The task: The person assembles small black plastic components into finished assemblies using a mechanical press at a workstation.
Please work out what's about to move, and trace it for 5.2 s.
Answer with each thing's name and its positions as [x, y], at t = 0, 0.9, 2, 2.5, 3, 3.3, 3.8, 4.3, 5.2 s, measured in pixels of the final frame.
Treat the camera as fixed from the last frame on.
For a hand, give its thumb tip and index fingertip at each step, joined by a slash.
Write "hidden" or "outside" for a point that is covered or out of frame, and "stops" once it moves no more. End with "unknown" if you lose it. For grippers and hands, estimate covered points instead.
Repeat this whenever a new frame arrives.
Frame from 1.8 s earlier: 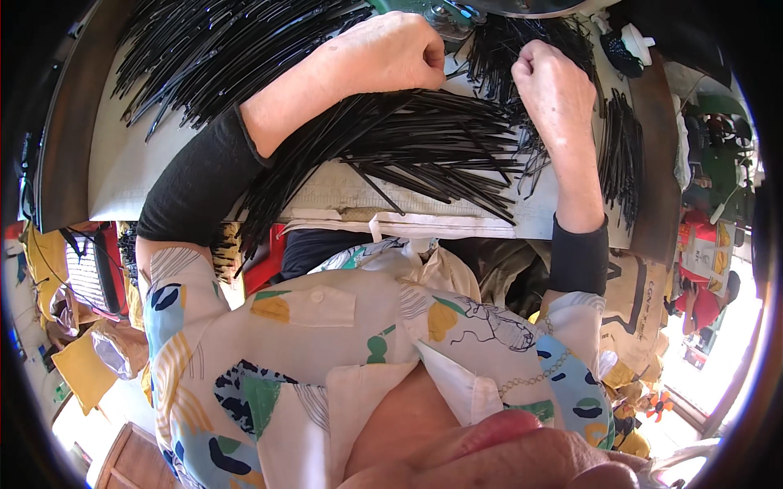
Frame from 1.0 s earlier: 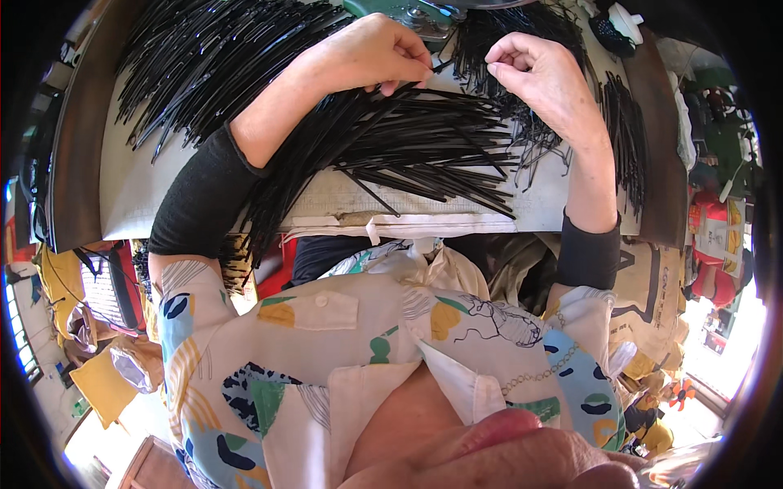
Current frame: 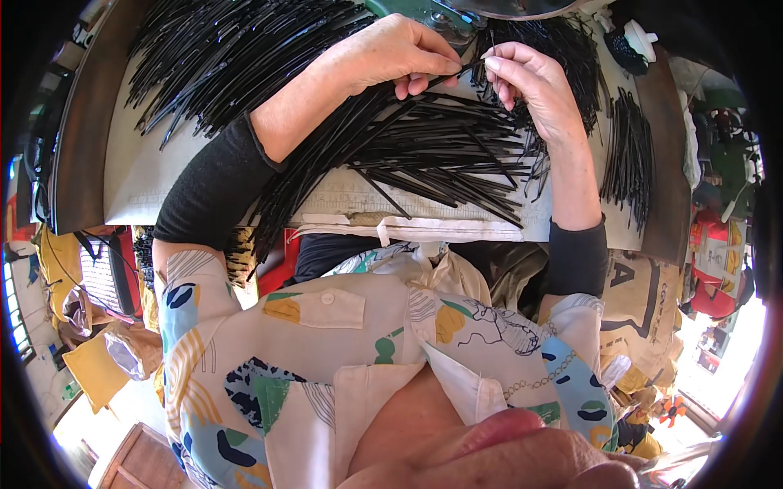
short black strut: [433, 83] [443, 75] [452, 68] [431, 74] [429, 67] [413, 48] [403, 55] [400, 50] [394, 36]
thin black hooked wire: [480, 64] [498, 48] [474, 54] [472, 41] [472, 39] [460, 41] [459, 55] [458, 68] [457, 64]
left hand: [458, 67]/[456, 67] [465, 62]/[462, 56] [450, 79]/[445, 84] [458, 64]/[443, 85] [441, 52]/[439, 67] [423, 36]/[426, 53] [424, 38]/[433, 46] [425, 29]/[436, 44] [413, 26]/[422, 30]
right hand: [494, 59]/[483, 60] [501, 57]/[488, 55] [487, 51]/[475, 49] [479, 44]/[467, 48] [481, 39]/[471, 45] [473, 41]/[463, 48] [453, 52]/[449, 57] [464, 50]/[461, 55] [452, 35]/[452, 41]

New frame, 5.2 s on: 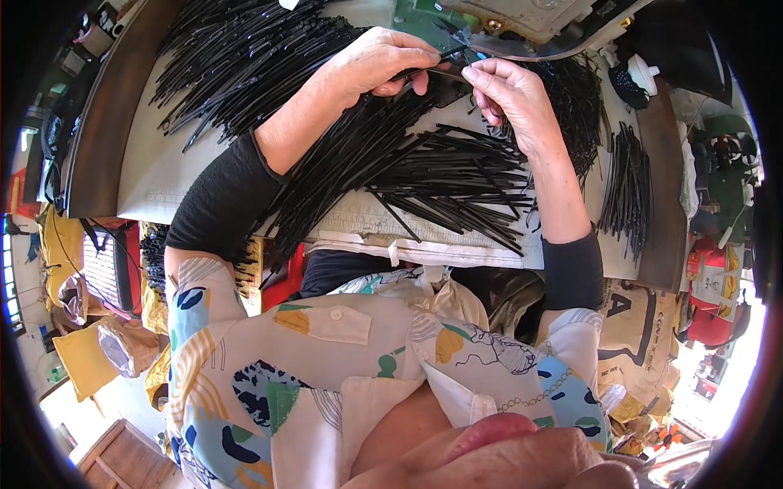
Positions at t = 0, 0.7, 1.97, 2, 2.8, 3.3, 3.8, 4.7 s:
short black strut: [416, 70] [419, 73] [516, 108] [517, 108] [472, 142] [470, 136] [476, 137] [491, 128]
thin black hooked wire: [471, 100] hidden hidden hidden [462, 81] [459, 78] [465, 77] hidden
black channel rib: hidden hidden hidden hidden [360, 92] [393, 91] [400, 89] [433, 94]
left hand: [434, 62]/[441, 66] [440, 63]/[444, 70] [345, 86]/[338, 81] [345, 86]/[339, 82] [403, 67]/[403, 58] [438, 56]/[449, 49] [446, 55]/[455, 48] [447, 89]/[440, 93]
right hand: [469, 72]/[468, 78] [512, 76]/[500, 67] [539, 73]/[527, 65] [539, 73]/[527, 65] [459, 100]/[444, 92] [456, 94]/[441, 87] [460, 92]/[446, 86] [463, 96]/[452, 104]

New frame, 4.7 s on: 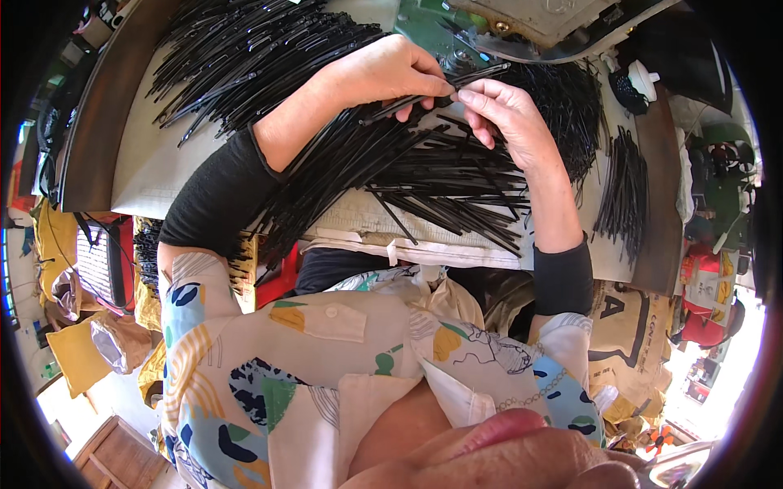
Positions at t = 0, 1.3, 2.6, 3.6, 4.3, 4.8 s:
short black strut: [492, 130] [498, 65] [481, 102] [476, 114] stops
black channel rib: [434, 93] [448, 47] [492, 117] [483, 147] stops
long thin black rib: hidden hidden hidden [407, 93] [411, 96] [407, 114]
left hand: [449, 88]/[442, 92] [437, 44]/[432, 57] [434, 95]/[421, 83] [451, 56]/[454, 49] [463, 55]/[456, 55] [463, 54]/[454, 68]
right hand: [465, 96]/[454, 104] [522, 70]/[509, 63] [490, 117]/[488, 101] [477, 101]/[462, 93] [479, 97]/[464, 90] [475, 90]/[466, 91]

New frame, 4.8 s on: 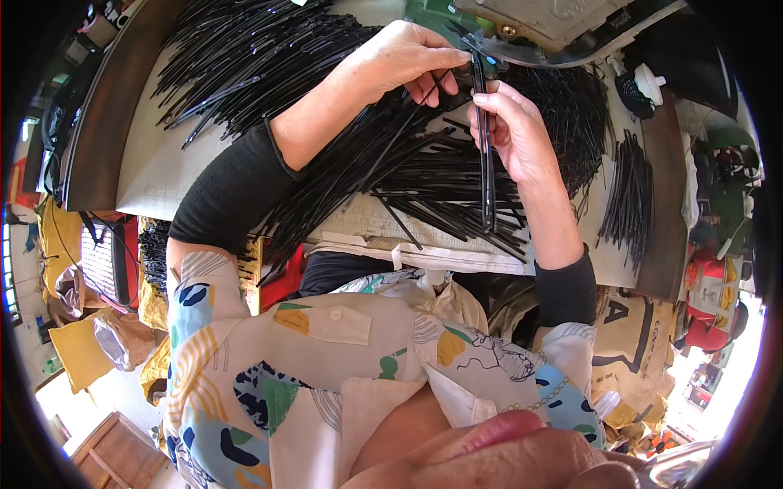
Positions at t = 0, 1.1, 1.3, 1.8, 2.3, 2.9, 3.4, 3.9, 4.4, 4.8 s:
short black strut: [482, 122] [494, 144] [493, 141] [489, 144] [565, 165] hidden hidden hidden hidden hidden
black channel rib: [486, 153] [468, 140] [466, 140] [462, 144] [563, 175] hidden hidden hidden hidden hidden
long thin black rib: [412, 117] [420, 142] [419, 141] [424, 145] [570, 176] hidden hidden hidden hidden hidden
short black strut: hidden hidden hidden hidden hidden hidden [449, 109] [458, 101] [443, 101] [436, 98]
thin black hooked wire: hidden hidden hidden hidden hidden hidden hidden hidden [533, 86] [473, 107]
left hand: [469, 57]/[459, 71] [468, 59]/[460, 76] [471, 56]/[458, 78] [473, 58]/[454, 80] [453, 98]/[440, 107] [471, 124]/[458, 117] [479, 106]/[469, 98] [462, 100]/[457, 92] [463, 96]/[455, 88] [464, 86]/[457, 84]
right hand: [481, 94]/[472, 95] [476, 81]/[471, 83] [476, 80]/[467, 81] [477, 79]/[466, 83] [556, 101]/[546, 101] [589, 148]/[592, 139] [580, 142]/[581, 139] [564, 123]/[564, 124] [541, 86]/[535, 81] [477, 112]/[474, 107]

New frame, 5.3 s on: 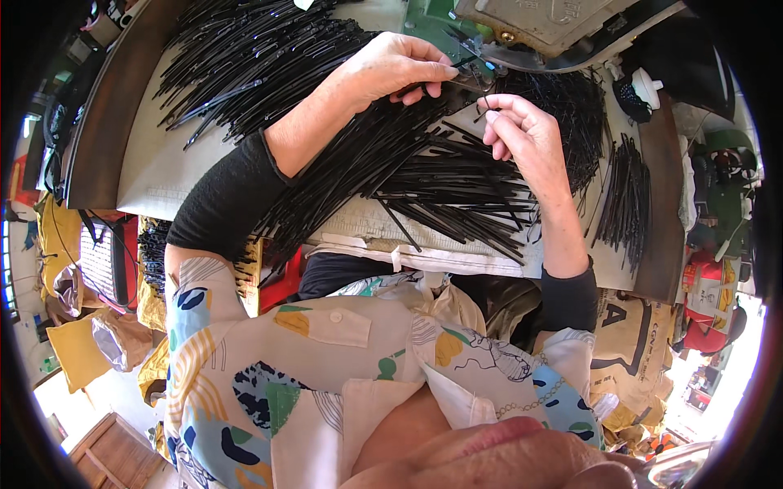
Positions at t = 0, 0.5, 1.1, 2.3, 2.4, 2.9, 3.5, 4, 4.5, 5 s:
short black strut: [422, 84] [429, 75] [438, 85] [521, 124] [521, 125] [519, 128] [517, 129] [476, 158] [483, 157] [490, 154]
thin black hooked wire: [482, 112] [482, 99] hidden hidden hidden hidden hidden [461, 95] [471, 86] [478, 80]
black channel rib: hidden hidden hidden [381, 62] hidden hidden hidden [376, 122] [392, 126] [397, 123]
left hand: [454, 72]/[449, 77] [455, 70]/[452, 67] [465, 79]/[463, 85] [366, 75]/[359, 68] [358, 75]/[352, 69] [357, 79]/[352, 72] [352, 77]/[345, 75] [428, 74]/[425, 63] [452, 72]/[448, 59] [458, 70]/[457, 58]
right hand: [494, 117]/[481, 108] [498, 106]/[484, 99] [523, 91]/[509, 78] [540, 86]/[524, 78] [539, 86]/[523, 78] [536, 88]/[519, 79] [533, 88]/[515, 79] [465, 105]/[452, 101] [471, 99]/[460, 93] [478, 97]/[465, 90]

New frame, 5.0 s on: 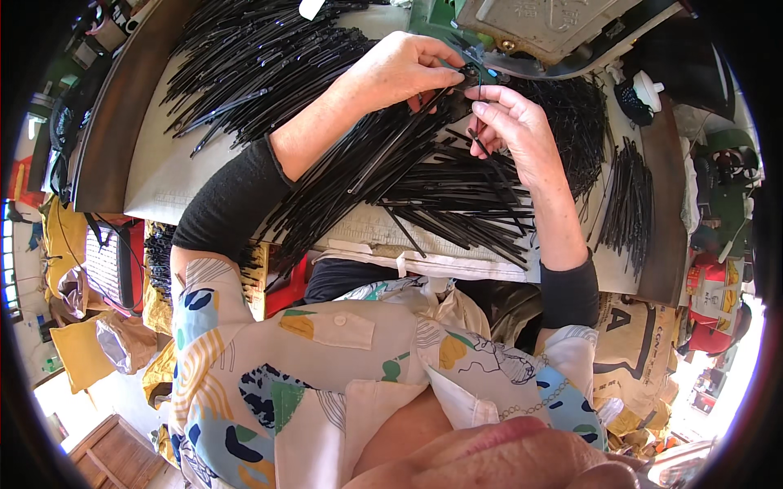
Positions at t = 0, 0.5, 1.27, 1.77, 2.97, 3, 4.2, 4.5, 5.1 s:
short black strut: [492, 161] [491, 162] [493, 167] [502, 146] [510, 79] [510, 80] [477, 101] [480, 94] [481, 124]
thin black hooked wire: [480, 88] [478, 91] [454, 120] hidden hidden hidden hidden hidden hidden
black channel rib: [401, 132] [402, 131] [393, 115] [439, 106] [461, 61] [462, 62] [495, 119] [489, 120] [483, 148]
left hand: [460, 79]/[459, 67] [460, 80]/[458, 70] [459, 72]/[457, 88] [457, 105]/[445, 112] [447, 59]/[436, 76] [445, 57]/[436, 74] [396, 63]/[387, 70] [392, 73]/[381, 66] [397, 71]/[385, 72]
right hand: [480, 106]/[467, 98] [478, 108]/[468, 100] [463, 124]/[447, 123] [480, 108]/[469, 107] [527, 82]/[512, 76] [530, 81]/[515, 74] [496, 118]/[499, 112] [490, 123]/[500, 123] [478, 132]/[468, 121]

